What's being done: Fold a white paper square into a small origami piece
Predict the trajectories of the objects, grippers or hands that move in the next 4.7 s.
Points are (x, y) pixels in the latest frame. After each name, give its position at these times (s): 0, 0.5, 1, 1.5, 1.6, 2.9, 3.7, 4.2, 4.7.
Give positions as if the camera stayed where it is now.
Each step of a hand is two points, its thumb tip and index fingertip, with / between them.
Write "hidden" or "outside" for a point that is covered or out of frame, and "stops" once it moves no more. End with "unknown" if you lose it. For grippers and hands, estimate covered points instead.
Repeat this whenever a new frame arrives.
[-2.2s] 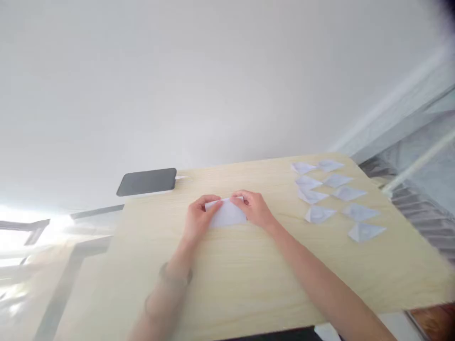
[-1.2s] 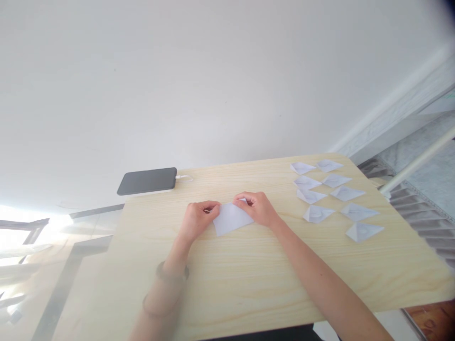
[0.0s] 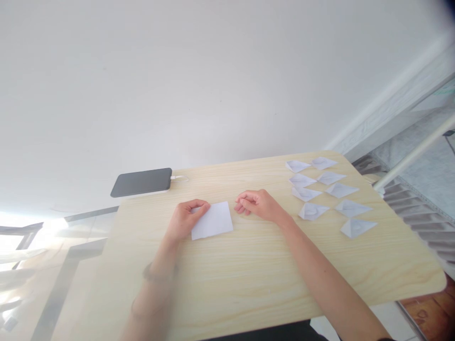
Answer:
white paper sheet being folded: (212, 220) (226, 217) (227, 216) (219, 218) (215, 215) (225, 221) (227, 212) stops
left hand: (210, 206)/(210, 210) (214, 208)/(215, 211) (208, 204)/(213, 205) (214, 207)/(215, 210) (209, 205)/(211, 208) (218, 209)/(219, 212) (220, 212)/(222, 201) (220, 213)/(225, 199) (220, 213)/(226, 201)
right hand: (241, 203)/(236, 205) (232, 201)/(230, 208) (236, 199)/(235, 205) (234, 205)/(232, 210) (238, 202)/(234, 206) (231, 204)/(229, 206) (238, 200)/(232, 197) (244, 209)/(228, 204) (245, 211)/(231, 207)

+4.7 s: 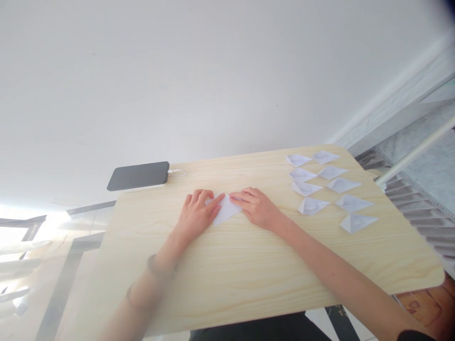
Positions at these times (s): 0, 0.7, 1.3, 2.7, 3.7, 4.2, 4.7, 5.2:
white paper sheet being folded: (226, 208) (228, 209) (227, 208) (229, 218) (221, 218) (231, 218) (226, 210) (225, 203)
left hand: (218, 208)/(225, 196) (218, 207)/(224, 196) (226, 204)/(222, 194) (220, 207)/(223, 210) (215, 205)/(214, 210) (214, 206)/(216, 210) (218, 201)/(219, 204) (215, 197)/(216, 202)
right hand: (243, 206)/(230, 202) (243, 204)/(237, 202) (239, 200)/(237, 193) (234, 206)/(233, 208) (247, 201)/(243, 207) (242, 201)/(242, 208) (237, 202)/(236, 191) (226, 227)/(225, 209)

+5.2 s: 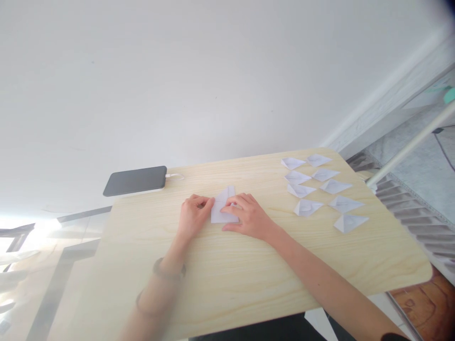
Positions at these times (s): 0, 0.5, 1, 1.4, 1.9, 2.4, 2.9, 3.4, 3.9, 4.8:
white paper sheet being folded: (223, 207) (231, 190) (232, 191) (231, 194) stops
left hand: (213, 200)/(214, 205) (215, 207)/(221, 200) (227, 216)/(230, 201) (230, 219)/(235, 203) (230, 220)/(235, 206) (232, 221)/(238, 207) (232, 222)/(236, 209) (232, 222)/(236, 209) (231, 223)/(234, 211) (231, 224)/(234, 212)
right hand: (224, 230)/(222, 213) (236, 203)/(235, 203) (241, 197)/(242, 198) (242, 197)/(245, 199) (241, 195)/(245, 197) (243, 195)/(245, 198) (247, 195)/(243, 189) (242, 201)/(240, 189) (240, 201)/(241, 190) (237, 207)/(240, 186)

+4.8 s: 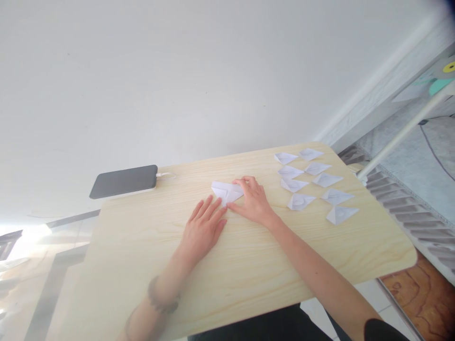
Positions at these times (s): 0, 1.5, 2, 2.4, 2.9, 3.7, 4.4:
left hand: (225, 222)/(228, 209) (219, 203)/(213, 191) (220, 205)/(218, 191) (220, 206)/(217, 190) (221, 207)/(218, 191) stops

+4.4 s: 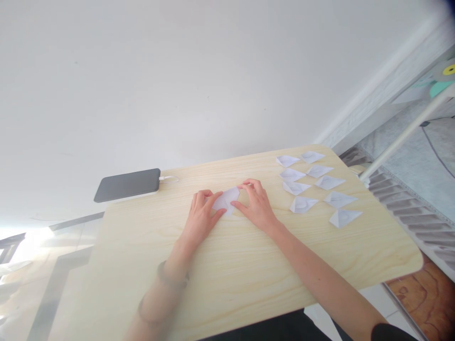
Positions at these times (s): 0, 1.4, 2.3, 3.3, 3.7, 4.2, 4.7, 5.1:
white paper sheet being folded: (227, 200) (225, 205) (225, 208) (225, 207) (222, 208) (223, 207) (223, 208) (224, 214)
left hand: (223, 210)/(223, 194) (222, 209)/(223, 194) (219, 206)/(220, 201) (208, 221)/(219, 211) (207, 222)/(219, 210) (207, 222)/(218, 210) (215, 221)/(219, 211) (217, 216)/(214, 208)
right hand: (234, 202)/(238, 188) (239, 197)/(239, 194) (232, 207)/(228, 199) (248, 210)/(237, 205) (229, 205)/(232, 203) (239, 200)/(237, 195) (233, 200)/(233, 191) (229, 211)/(231, 202)

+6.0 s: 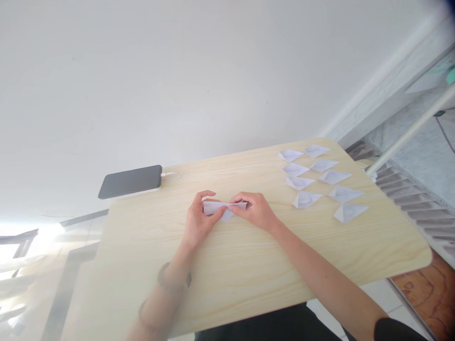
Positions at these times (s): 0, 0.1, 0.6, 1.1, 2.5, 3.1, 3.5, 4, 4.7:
white paper sheet being folded: (225, 208) (225, 210) (226, 211) (225, 211) (222, 218) (220, 214) (221, 215) (217, 203) (220, 201)
left hand: (226, 208)/(215, 195) (225, 209)/(215, 195) (215, 214)/(215, 202) (218, 214)/(219, 207) (212, 218)/(218, 211) (215, 213)/(214, 202) (207, 218)/(213, 203) (205, 206)/(207, 204) (211, 208)/(214, 201)
right hand: (231, 208)/(231, 208) (230, 209)/(230, 210) (233, 209)/(233, 207) (230, 211)/(230, 208) (231, 211)/(228, 213) (228, 210)/(228, 211) (230, 209)/(228, 211) (239, 202)/(228, 201) (233, 199)/(234, 203)

